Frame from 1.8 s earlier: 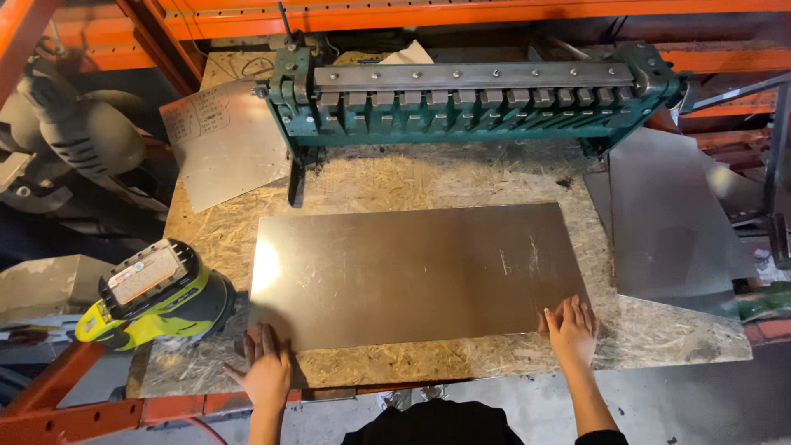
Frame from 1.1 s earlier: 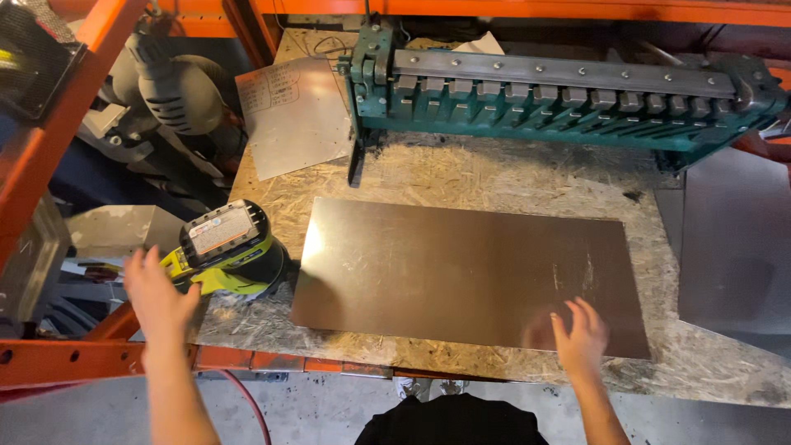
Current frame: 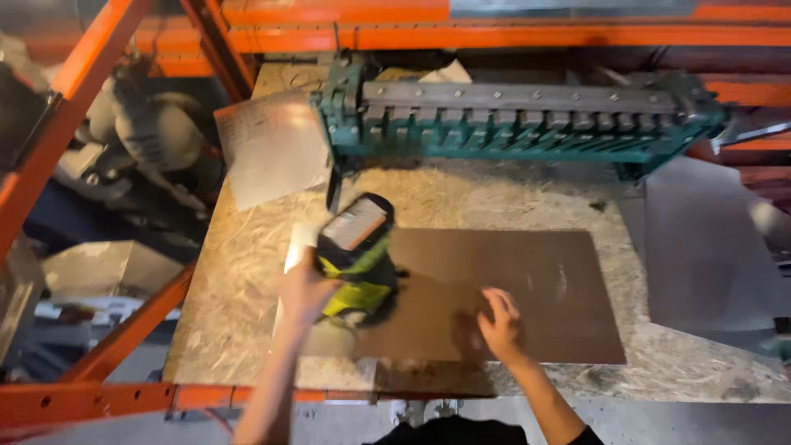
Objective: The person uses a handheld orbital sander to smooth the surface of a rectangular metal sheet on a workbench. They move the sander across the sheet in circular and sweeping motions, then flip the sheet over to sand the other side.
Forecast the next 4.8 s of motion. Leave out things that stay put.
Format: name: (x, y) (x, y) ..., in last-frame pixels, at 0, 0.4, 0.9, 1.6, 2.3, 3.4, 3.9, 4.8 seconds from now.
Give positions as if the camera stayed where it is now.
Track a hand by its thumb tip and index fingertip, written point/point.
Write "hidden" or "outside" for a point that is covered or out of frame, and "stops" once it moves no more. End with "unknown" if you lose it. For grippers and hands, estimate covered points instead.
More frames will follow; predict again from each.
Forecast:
green and black cordless orbital sander: (356, 260) (433, 265) (420, 268) (421, 267) (477, 293) (461, 255) (437, 259) (442, 246)
left hand: (341, 286)/(320, 261) (434, 287)/(408, 271) (402, 311)/(398, 285) (349, 305)/(344, 285) (360, 306)/(345, 285) stops
right hand: (481, 312)/(482, 292) (452, 303)/(453, 288) (448, 286)/(454, 283) (436, 305)/(428, 293) (487, 342)/(495, 315) (466, 268)/(504, 238) (441, 279)/(479, 244) (443, 258)/(477, 233)

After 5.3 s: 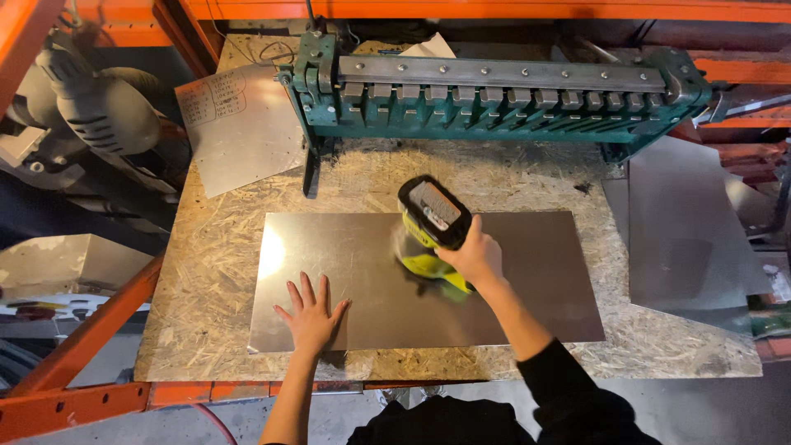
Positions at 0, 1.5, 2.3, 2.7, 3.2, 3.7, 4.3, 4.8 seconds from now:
green and black cordless orbital sander: (433, 236) (439, 246) (442, 251) (415, 297) (422, 309) (452, 295) (464, 301) (456, 266)
right hand: (438, 249)/(474, 217) (448, 270)/(484, 225) (447, 272)/(487, 236) (431, 330)/(443, 277) (434, 345)/(451, 285) (467, 323)/(501, 278) (487, 343)/(516, 278) (461, 293)/(502, 255)

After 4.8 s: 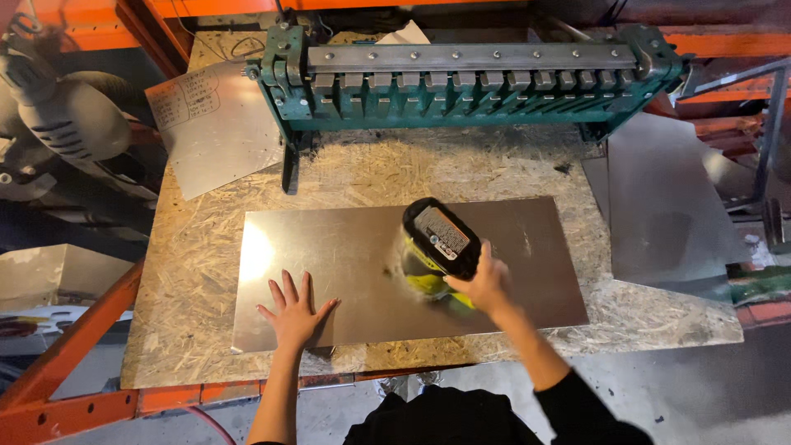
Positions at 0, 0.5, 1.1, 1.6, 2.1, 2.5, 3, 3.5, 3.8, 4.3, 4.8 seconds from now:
green and black cordless orbital sander: (436, 253) (440, 231) (426, 208) (439, 195) (425, 207) (457, 227) (475, 222) (482, 220) (478, 209) (480, 235) (491, 252)
right hand: (442, 280)/(482, 240) (441, 247)/(482, 220) (421, 225)/(457, 204) (432, 210)/(468, 193) (428, 227)/(458, 190) (465, 244)/(486, 219) (481, 242)/(500, 214) (491, 245)/(510, 208) (483, 223)/(513, 206) (481, 255)/(508, 229) (501, 278)/(525, 239)

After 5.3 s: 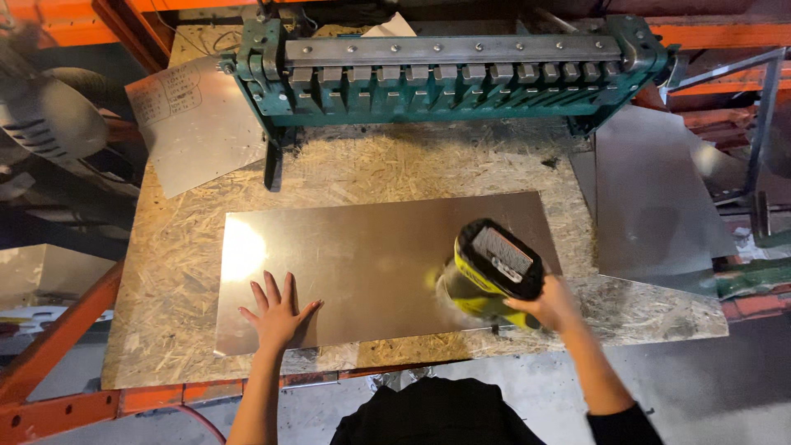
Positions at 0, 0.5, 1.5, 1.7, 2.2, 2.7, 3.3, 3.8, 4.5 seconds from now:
green and black cordless orbital sander: (492, 277) (461, 293) (508, 253) (516, 270) (493, 236) (486, 216) (468, 213) (478, 201) (504, 212)
right hand: (503, 307)/(526, 271) (478, 322)/(495, 302) (510, 277)/(541, 252) (535, 298)/(545, 271) (500, 264)/(527, 230) (486, 233)/(523, 208) (471, 232)/(501, 201) (486, 213)/(512, 189) (514, 233)/(528, 210)

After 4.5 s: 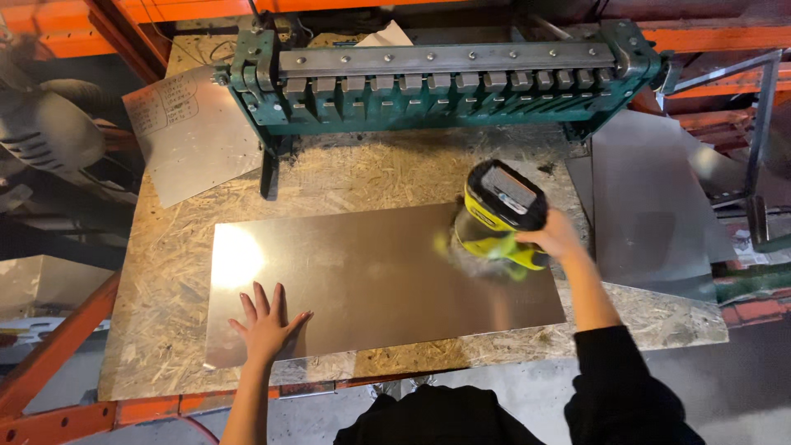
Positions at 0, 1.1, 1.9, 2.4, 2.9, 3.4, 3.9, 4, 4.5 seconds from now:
green and black cordless orbital sander: (499, 219) (520, 246) (529, 286) (541, 308) (574, 305) (556, 280) (546, 259) (550, 258) (532, 238)
right hand: (509, 240)/(523, 217) (527, 271)/(548, 236) (541, 314)/(559, 286) (560, 344)/(568, 305) (589, 342)/(607, 307) (568, 312)/(580, 288) (557, 289)/(573, 264) (568, 284)/(580, 255) (542, 261)/(563, 226)

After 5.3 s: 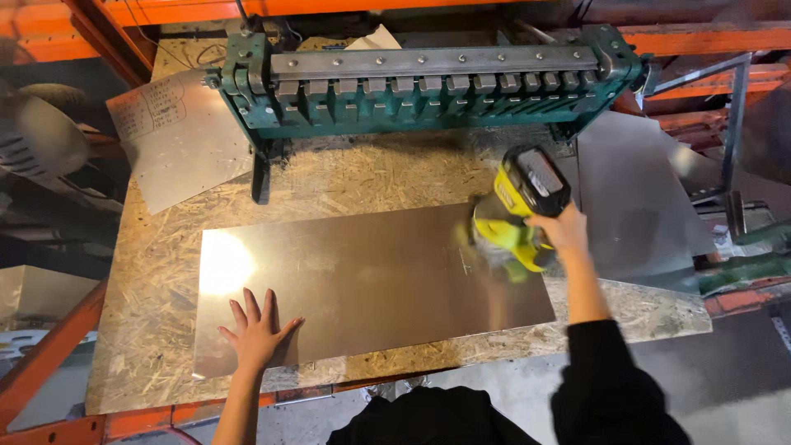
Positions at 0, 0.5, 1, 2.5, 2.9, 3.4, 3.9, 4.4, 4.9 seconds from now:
green and black cordless orbital sander: (522, 209) (507, 219) (514, 237) (416, 246) (363, 240) (331, 239) (314, 245) (340, 226) (354, 248)
left hand: (301, 319)/(271, 292) (302, 319)/(272, 291) (300, 318)/(271, 291) (299, 319)/(271, 290) (298, 320)/(272, 291) (334, 269)/(319, 253) (321, 272)/(283, 236) (344, 244)/(315, 210) (347, 276)/(327, 254)
right hand: (526, 222)/(548, 199) (520, 234)/(526, 216) (531, 259)/(543, 240) (416, 270)/(439, 238) (370, 261)/(395, 237) (333, 272)/(344, 256) (415, 308)/(419, 280) stops

